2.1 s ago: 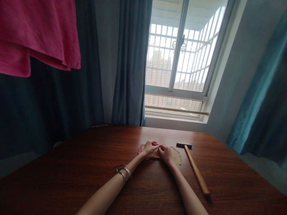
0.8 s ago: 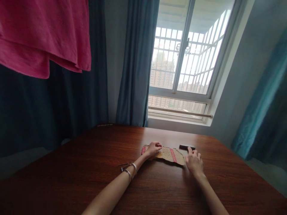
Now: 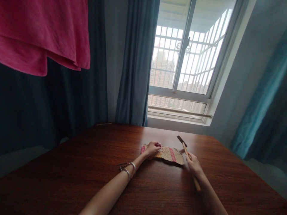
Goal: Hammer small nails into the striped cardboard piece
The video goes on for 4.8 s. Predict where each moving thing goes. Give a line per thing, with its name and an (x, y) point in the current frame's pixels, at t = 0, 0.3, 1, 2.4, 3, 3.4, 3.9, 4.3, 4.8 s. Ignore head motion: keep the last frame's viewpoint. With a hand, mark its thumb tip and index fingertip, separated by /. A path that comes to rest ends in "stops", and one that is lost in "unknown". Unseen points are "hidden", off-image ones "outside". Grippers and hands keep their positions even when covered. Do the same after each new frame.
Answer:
wooden-handled hammer: (190, 162) (183, 159) (178, 161) (177, 162) (177, 162) (177, 161) (177, 161) (177, 161) (190, 160)
right hand: (186, 155)/(184, 153) (178, 153)/(176, 149) (174, 156)/(171, 150) (173, 156)/(170, 149) (172, 156)/(170, 150) (172, 156)/(170, 149) (173, 156)/(171, 149) (173, 156)/(170, 149) (186, 157)/(186, 150)

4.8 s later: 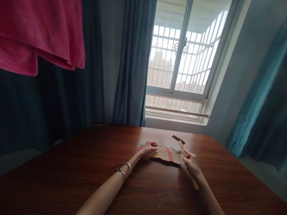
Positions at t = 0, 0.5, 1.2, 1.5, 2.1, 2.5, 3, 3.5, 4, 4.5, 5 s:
wooden-handled hammer: (187, 161) (190, 164) (191, 168) stops
small metal nail: (118, 166) (118, 166) (118, 166) (118, 166) (118, 166) (122, 161) (155, 156) (161, 157) (162, 157) (169, 148) (161, 144)
left hand: (158, 149)/(159, 146) (153, 146)/(157, 141) (146, 141)/(149, 141) (128, 156)/(130, 156) (115, 166)/(116, 166) (121, 160)/(121, 162) (154, 157)/(154, 158) (161, 159)/(161, 161) (162, 161)/(162, 162) (154, 147)/(155, 144) (153, 144)/(154, 137)
right hand: (183, 157)/(183, 150) (189, 162)/(185, 155) (189, 162)/(188, 160) (188, 162)/(188, 159) (190, 163)/(189, 159) (188, 157)/(188, 153) (163, 162)/(158, 160) (163, 161)/(159, 159) (163, 161)/(160, 159) (169, 151)/(167, 151) (162, 145)/(161, 146)

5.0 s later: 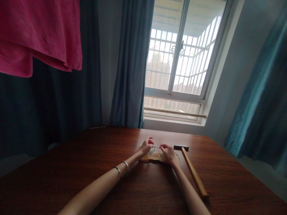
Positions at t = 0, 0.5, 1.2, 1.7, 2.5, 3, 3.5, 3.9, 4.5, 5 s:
wooden-handled hammer: (192, 168) (192, 168) (192, 168) (192, 168) (192, 168) (192, 168) (187, 160) (178, 164) stops
left hand: (152, 145)/(153, 138) (154, 147)/(156, 142) (159, 149)/(159, 147) stops
right hand: (161, 146)/(160, 147) (160, 148)/(158, 148) (159, 149)/(158, 150) (160, 150)/(158, 151) (179, 153)/(177, 146) (189, 165)/(192, 165) (183, 154)/(183, 156) (174, 155)/(174, 160) (171, 156)/(171, 161) (171, 157)/(171, 162)

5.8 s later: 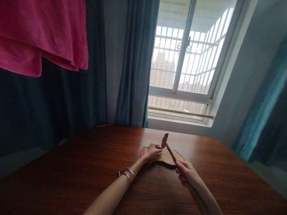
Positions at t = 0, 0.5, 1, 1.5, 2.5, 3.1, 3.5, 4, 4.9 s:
wooden-handled hammer: (182, 170) (181, 170) (181, 170) (187, 169) (196, 171) (197, 172) (198, 175) stops
left hand: (162, 150)/(162, 150) (162, 150)/(162, 150) (162, 150)/(161, 151) (162, 150)/(162, 150) (162, 150)/(162, 150) (162, 150)/(162, 150) (162, 150)/(162, 147) (156, 143)/(155, 143) (122, 175)/(118, 176)
right hand: (175, 161)/(175, 166) (175, 161)/(175, 165) (175, 161)/(175, 165) (180, 160)/(178, 161) (193, 167)/(191, 165) (195, 168)/(195, 164) (173, 163)/(175, 152) (172, 167)/(172, 158) (171, 168)/(172, 159)

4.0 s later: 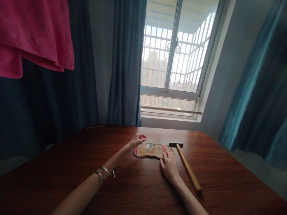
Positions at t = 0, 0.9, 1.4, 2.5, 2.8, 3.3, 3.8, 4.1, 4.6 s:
small metal nail: (113, 174) (115, 175) (112, 171) (152, 158) (153, 159) (158, 153) (158, 142) (157, 144) (157, 145)
left hand: (147, 139)/(147, 140) (116, 171)/(112, 172) (109, 174)/(109, 173) (150, 163)/(149, 166) (153, 162)/(152, 165) (152, 154)/(152, 153) (149, 139)/(150, 135) (151, 143)/(151, 137) (154, 146)/(153, 138)
right hand: (163, 160)/(163, 152) (162, 160)/(163, 153) (162, 161)/(163, 153) (156, 159)/(154, 158) (155, 159)/(154, 159) (159, 152)/(157, 153) (159, 140)/(157, 141) (158, 142)/(157, 143) (158, 144)/(156, 143)

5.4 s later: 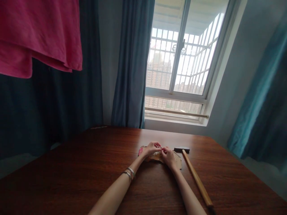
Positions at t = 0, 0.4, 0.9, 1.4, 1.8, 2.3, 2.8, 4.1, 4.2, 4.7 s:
wooden-handled hammer: (194, 173) (194, 173) (194, 173) (194, 172) (190, 167) (181, 169) (179, 170) (179, 171) (179, 170) (186, 167)
right hand: (162, 150)/(160, 150) (162, 151)/(160, 151) (175, 150)/(174, 147) (190, 165)/(191, 165) (186, 154)/(184, 158) (176, 156)/(176, 164) (174, 157)/(174, 165) (174, 157)/(174, 165) (174, 157)/(174, 165) (179, 158)/(178, 155)

